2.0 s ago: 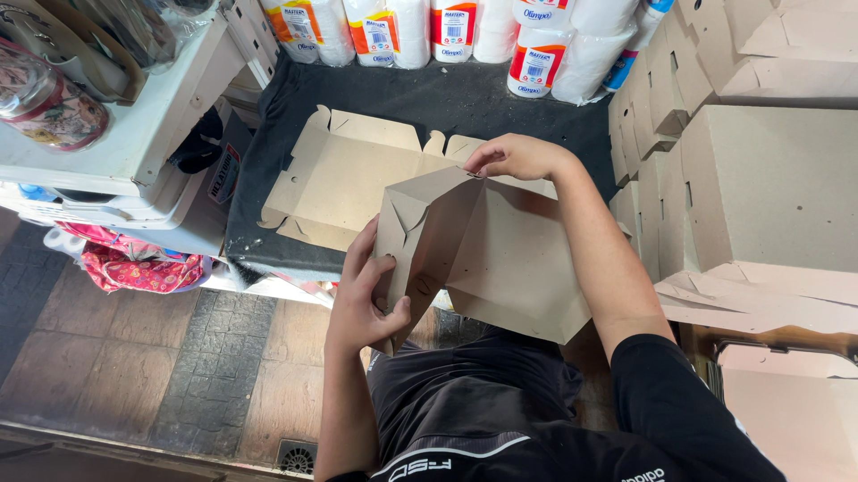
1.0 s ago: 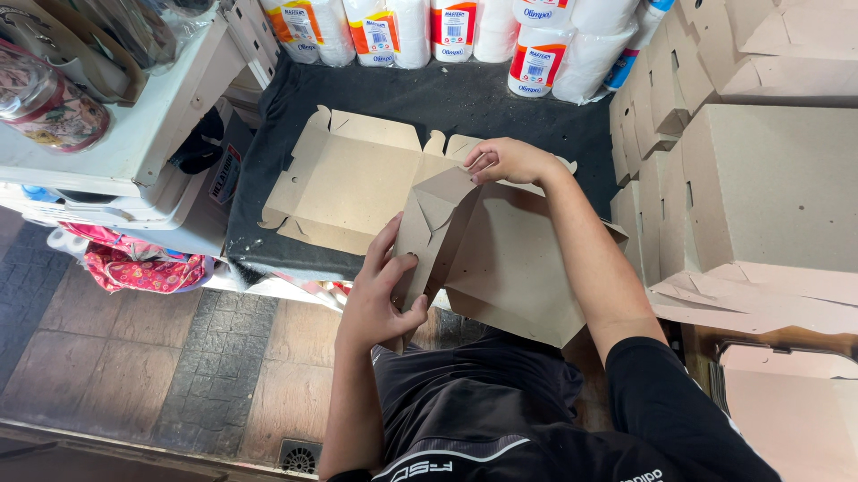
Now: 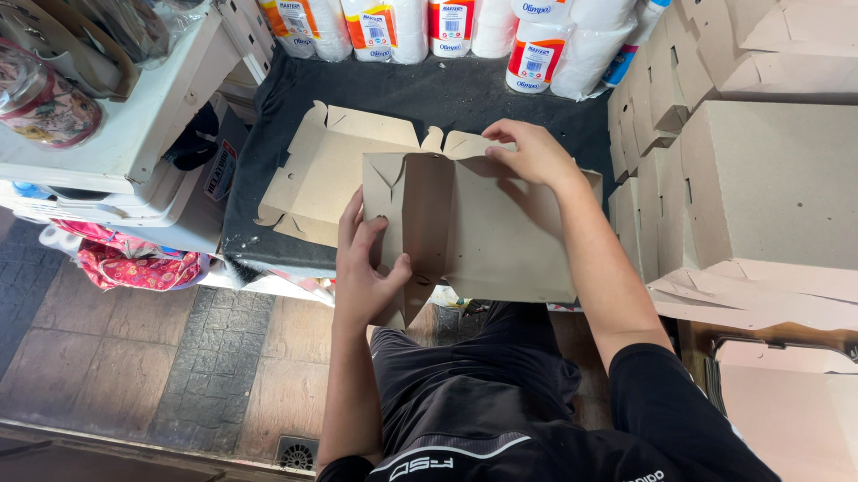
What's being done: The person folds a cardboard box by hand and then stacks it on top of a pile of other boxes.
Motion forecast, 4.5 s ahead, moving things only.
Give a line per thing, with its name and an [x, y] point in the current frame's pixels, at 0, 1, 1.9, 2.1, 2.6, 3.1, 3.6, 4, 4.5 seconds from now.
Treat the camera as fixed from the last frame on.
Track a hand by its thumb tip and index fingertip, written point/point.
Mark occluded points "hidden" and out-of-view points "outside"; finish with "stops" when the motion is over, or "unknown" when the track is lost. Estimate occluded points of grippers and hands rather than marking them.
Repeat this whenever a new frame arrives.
brown cardboard box: [466, 230] [456, 209] [459, 214] [459, 214] [467, 204] [477, 198] [466, 194] [442, 185] [517, 186]
left hand: [406, 256]/[387, 226] [398, 218]/[378, 190] [433, 208]/[432, 186] [429, 203]/[431, 182] [454, 258]/[448, 217] [475, 268]/[468, 220] [480, 263]/[448, 219] [393, 244]/[345, 222] [426, 303]/[407, 242]
right hand: [488, 151]/[483, 135] [561, 219]/[562, 187] [472, 261]/[487, 189] [475, 256]/[489, 189] [493, 226]/[504, 179] [488, 232]/[505, 177] [485, 237]/[496, 185] [520, 267]/[536, 220] [593, 294]/[645, 235]

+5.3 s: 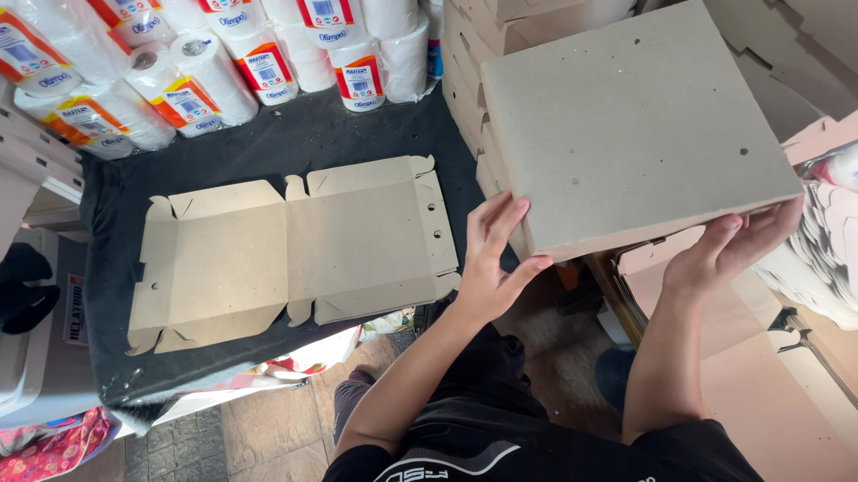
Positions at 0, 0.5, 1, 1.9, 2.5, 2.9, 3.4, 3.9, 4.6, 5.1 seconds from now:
brown cardboard box: [633, 134] [639, 110] [639, 98] [608, 99] stops
left hand: [545, 259]/[523, 204] [579, 210]/[564, 156] [577, 201]/[563, 144] [430, 320]/[432, 277] [404, 280]/[407, 277] [397, 280]/[394, 278] [390, 283]/[386, 281] [383, 276]/[388, 269] [380, 256]/[386, 254] [380, 259]/[383, 256]
right hand: [740, 220]/[797, 189] [741, 170]/[791, 144] [719, 180]/[799, 142] [506, 240]/[504, 226] [452, 264]/[453, 246] [442, 257]/[450, 225] [417, 264]/[415, 221] [405, 303]/[387, 244] [388, 292]/[406, 228] [383, 281]/[391, 258]

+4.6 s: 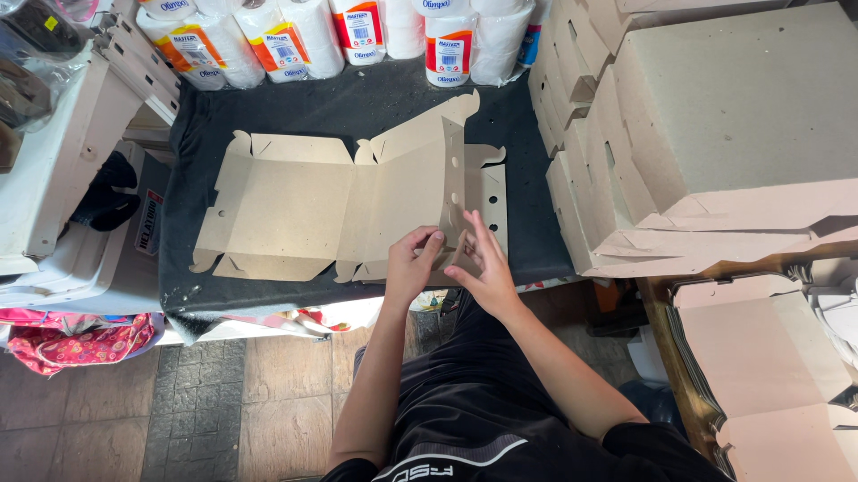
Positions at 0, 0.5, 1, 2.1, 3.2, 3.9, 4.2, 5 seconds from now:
brown cardboard box: [355, 208] [355, 208] [357, 209] [361, 225] [363, 228] [366, 218] [374, 218] [378, 213]
left hand: [441, 233]/[447, 233] [441, 236]/[444, 233] [445, 243]/[449, 242] [419, 286]/[412, 288] [435, 298]/[420, 286] [402, 281]/[395, 274] [427, 268]/[426, 250] [361, 279]/[364, 273]
right hand: [444, 269]/[474, 211] [443, 258]/[454, 237] [450, 247]/[461, 235] [497, 171]/[480, 164] [486, 193]/[479, 173] [510, 196]/[488, 193] [424, 279]/[425, 247] [463, 237]/[458, 228]

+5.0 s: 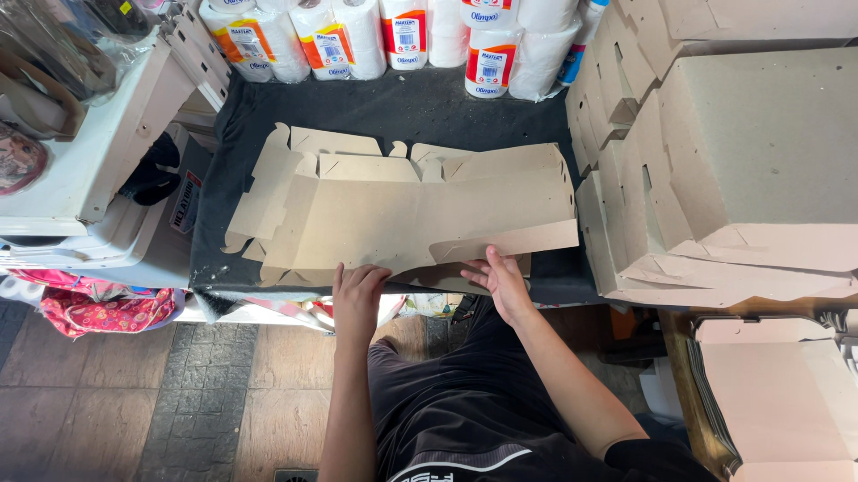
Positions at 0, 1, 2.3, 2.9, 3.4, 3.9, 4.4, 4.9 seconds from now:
brown cardboard box: [409, 217] [421, 239] [415, 240] [416, 239] [419, 236] [421, 233] [420, 227] [421, 226]
left hand: [385, 280]/[389, 274] [414, 268]/[421, 260] [446, 270]/[449, 260] [452, 270]/[449, 270] [454, 269]/[449, 264] [457, 269]/[454, 268] [455, 264]/[447, 246] [455, 260]/[455, 242]
right hand: [490, 248]/[484, 239] [490, 227]/[535, 202] [472, 237]/[495, 192] [474, 238]/[493, 196] [483, 232]/[502, 195] [483, 233]/[500, 194] [487, 232]/[508, 192] [473, 246]/[505, 197]

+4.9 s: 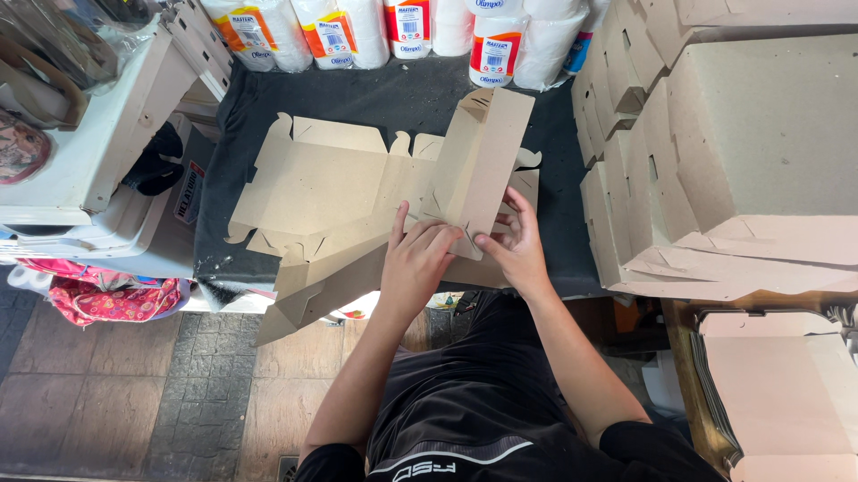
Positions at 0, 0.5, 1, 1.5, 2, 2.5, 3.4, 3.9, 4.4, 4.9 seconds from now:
brown cardboard box: [422, 217] [421, 216] [451, 212] [447, 204] [431, 207] [431, 211] [439, 221] [439, 215] [447, 210] [429, 209]
left hand: [456, 251]/[457, 233] [462, 244]/[461, 243] [472, 238]/[486, 231] [439, 242]/[454, 199] [363, 226]/[302, 187] [360, 236]/[313, 205] [370, 268]/[351, 229] [380, 280]/[343, 223] [380, 290]/[356, 252] [339, 277]/[287, 236]
right hand: [475, 237]/[507, 188] [455, 260]/[508, 187] [488, 240]/[525, 191] [512, 219]/[522, 199] [505, 221]/[519, 203] [472, 226]/[477, 201] [476, 228]/[478, 207] [487, 219]/[502, 196] [509, 214]/[522, 200] [530, 205]/[541, 198]

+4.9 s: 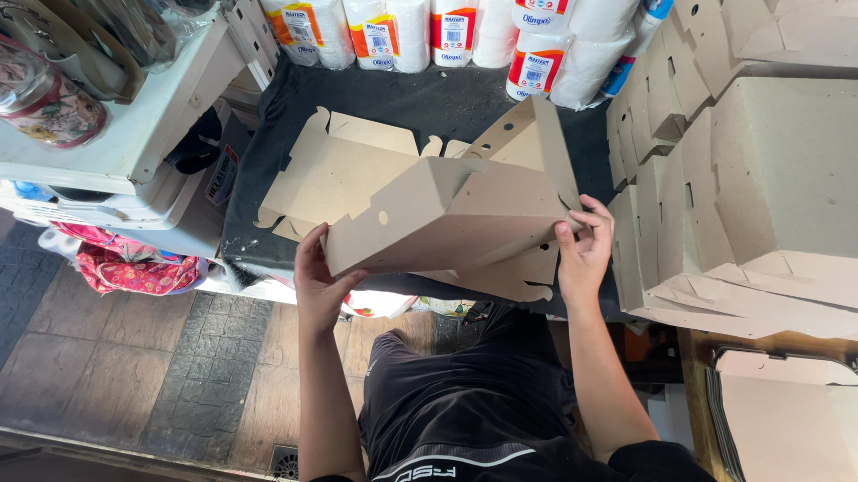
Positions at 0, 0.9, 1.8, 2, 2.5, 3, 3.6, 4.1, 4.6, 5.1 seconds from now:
brown cardboard box: [463, 214] [474, 224] [508, 225] [510, 227] [514, 225] [514, 227] [514, 225] [513, 226] [458, 230] [483, 224]
left hand: [366, 272]/[320, 226] [453, 275]/[433, 220] [525, 294]/[523, 267] [528, 297]/[526, 270] [535, 287]/[524, 238] [521, 289]/[533, 230] [533, 286]/[542, 231] [474, 266]/[467, 229] [454, 253]/[480, 203] [495, 254]/[509, 195]
right hand: [563, 221]/[575, 216] [597, 228]/[592, 218] [507, 279]/[528, 237] [521, 277]/[531, 257] [555, 261]/[558, 254] [545, 253]/[531, 250] [557, 250]/[541, 253] [583, 261]/[562, 264] [599, 234]/[598, 228] [544, 247]/[542, 228]

